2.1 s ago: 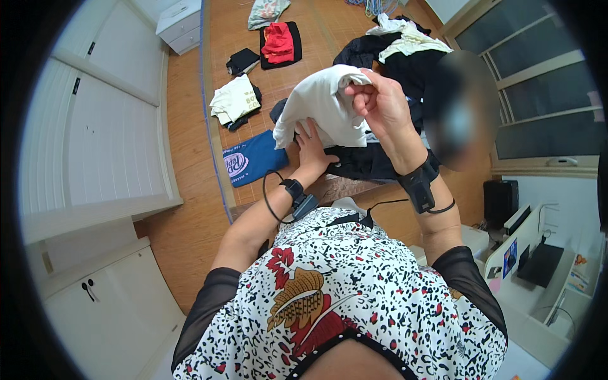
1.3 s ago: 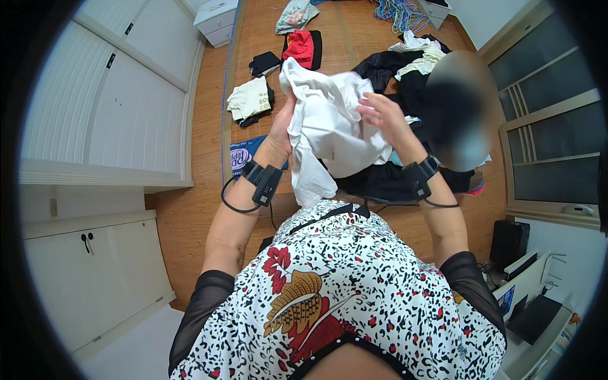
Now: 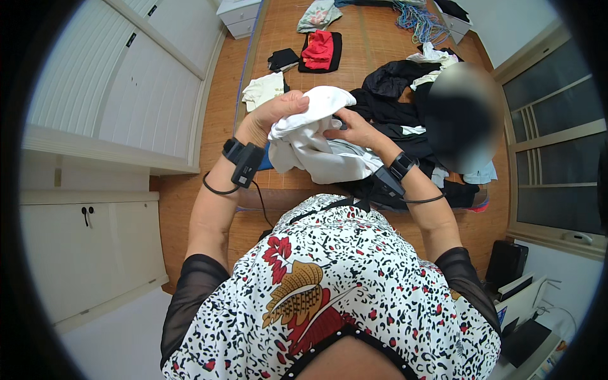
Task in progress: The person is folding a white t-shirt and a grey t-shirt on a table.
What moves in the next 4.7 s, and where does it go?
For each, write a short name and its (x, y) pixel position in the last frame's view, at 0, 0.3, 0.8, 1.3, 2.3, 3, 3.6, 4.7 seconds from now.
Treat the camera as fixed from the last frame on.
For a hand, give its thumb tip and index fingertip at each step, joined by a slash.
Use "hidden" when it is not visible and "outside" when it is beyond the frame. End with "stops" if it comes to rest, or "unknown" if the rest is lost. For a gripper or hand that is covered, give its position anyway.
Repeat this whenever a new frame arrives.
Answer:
white t-shirt: (313, 138) (311, 115) (336, 165) (336, 165) (355, 157) (347, 122) (352, 110) (378, 122)
left hand: (305, 92)/(319, 107) (284, 55)/(294, 62) (340, 107)/(340, 120) (342, 127)/(341, 129) (363, 127)/(373, 126) (319, 105)/(323, 108) (303, 96)/(311, 91) (373, 152)/(366, 85)
right hand: (326, 131)/(322, 106) (349, 103)/(342, 105) (332, 135)/(333, 128) (342, 129)/(339, 127) (347, 120)/(343, 118) (418, 77)/(409, 68) (439, 79)/(437, 76) (343, 111)/(344, 102)

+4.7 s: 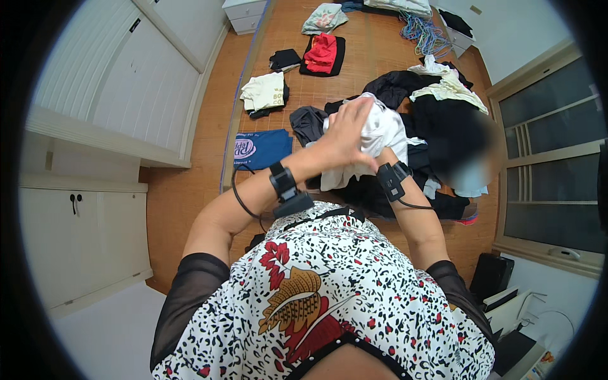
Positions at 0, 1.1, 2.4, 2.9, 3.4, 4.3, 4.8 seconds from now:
white t-shirt: (378, 133) (343, 160) (347, 144) (353, 128) (344, 133) (353, 145) (357, 152)
left hand: (373, 163)/(374, 96) (373, 115)/(386, 126) (353, 94)/(373, 111) (340, 144)/(336, 123) (354, 103)/(364, 99) (351, 125)/(350, 119) (361, 134)/(369, 130)
right hand: (345, 120)/(347, 111) (358, 118)/(354, 114) (351, 121)/(340, 120) (380, 96)/(375, 90) (336, 127)/(336, 118) (355, 121)/(352, 111) (340, 131)/(338, 121)

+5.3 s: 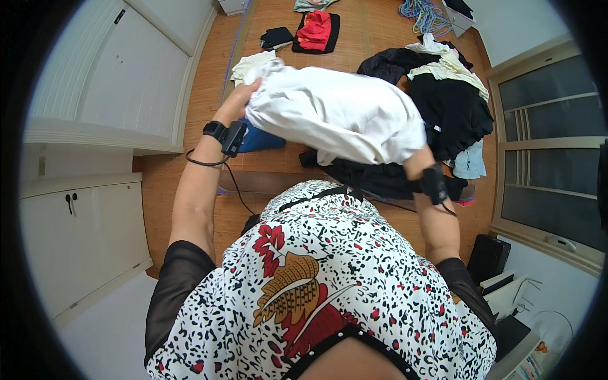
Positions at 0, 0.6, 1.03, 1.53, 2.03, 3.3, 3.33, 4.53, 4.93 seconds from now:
white t-shirt: (334, 112) (325, 73) (327, 93) (343, 84) (348, 92) (334, 72) (334, 71) (344, 84) (337, 120)
left hand: (262, 75)/(266, 81) (310, 49)/(319, 46) (307, 40)/(303, 31) (283, 87)/(275, 81) (276, 55)/(280, 47) (260, 6)/outside (260, 2)/outside outside (280, 128)/(275, 124)
right hand: (402, 107)/(390, 99) (350, 111)/(351, 101) (364, 94)/(363, 89) (413, 35)/(407, 35) (417, 44)/(429, 41) (444, 49)/(447, 34) (451, 40)/(454, 29) (440, 28)/(447, 25) (394, 141)/(397, 144)

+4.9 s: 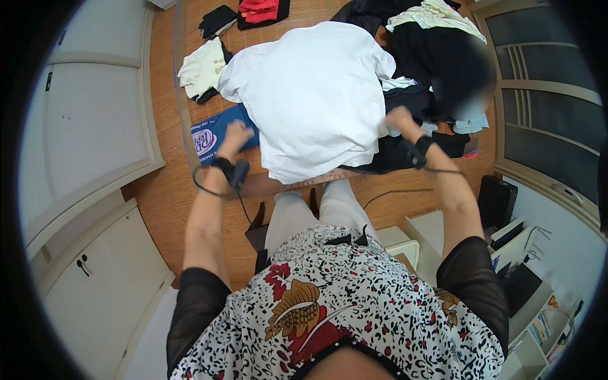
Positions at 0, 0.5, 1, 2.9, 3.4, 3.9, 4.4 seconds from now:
white t-shirt: (313, 100) (312, 104) (309, 113) (451, 107) (398, 206) (414, 163) (348, 57)
left hand: (250, 128)/(244, 123) (278, 170)/(267, 161) (261, 170)/(264, 168) (345, 113)/(361, 47) (435, 254)/(496, 223) (310, 204)/(321, 169) (84, 148)/(84, 140)
right hand: (385, 111)/(389, 113) (364, 152)/(376, 141) (378, 152)/(381, 152) unknown

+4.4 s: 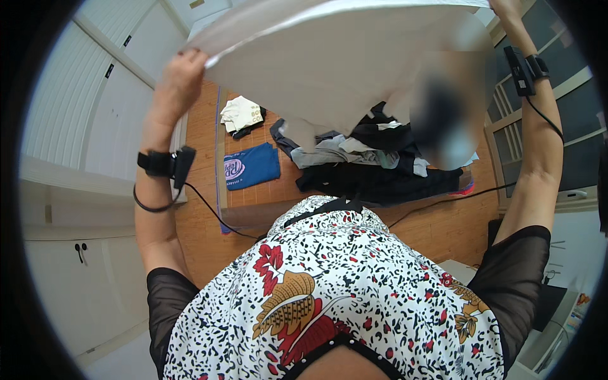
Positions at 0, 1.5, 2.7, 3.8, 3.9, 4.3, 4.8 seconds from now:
white t-shirt: (333, 66) (324, 66) (324, 124) (256, 83) (254, 87) (261, 100) (262, 103)
left hand: (201, 68)/(207, 62) (170, 51)/(172, 48) (245, 14)/outside (197, 14)/outside (192, 19)/(199, 5) (184, 32)/(192, 19) (190, 28)/(197, 16)
right hand: outside (462, 8)/(453, 3) outside (298, 125)/(287, 105) (302, 128)/(298, 116) (311, 115)/(304, 113) (330, 98)/(317, 80)

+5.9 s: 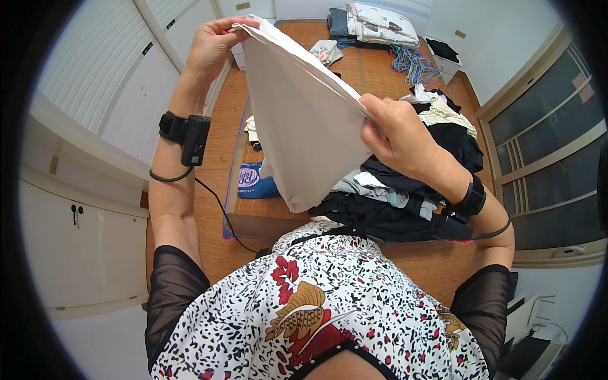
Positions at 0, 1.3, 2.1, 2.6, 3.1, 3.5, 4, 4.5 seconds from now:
white t-shirt: (302, 123) (334, 115) (321, 144) (348, 102) (384, 123) (333, 143) (343, 160) (341, 135)
left hand: (244, 30)/(255, 22) (239, 29)/(244, 21) (315, 53)/(317, 41) (311, 118)/(313, 106) (285, 144)/(284, 138) (256, 127)/(254, 122) (258, 141)/(259, 132) (271, 149)/(278, 144)
right hand: (368, 124)/(367, 115) (422, 48)/(399, 55) outside/(342, 4) outside unknown

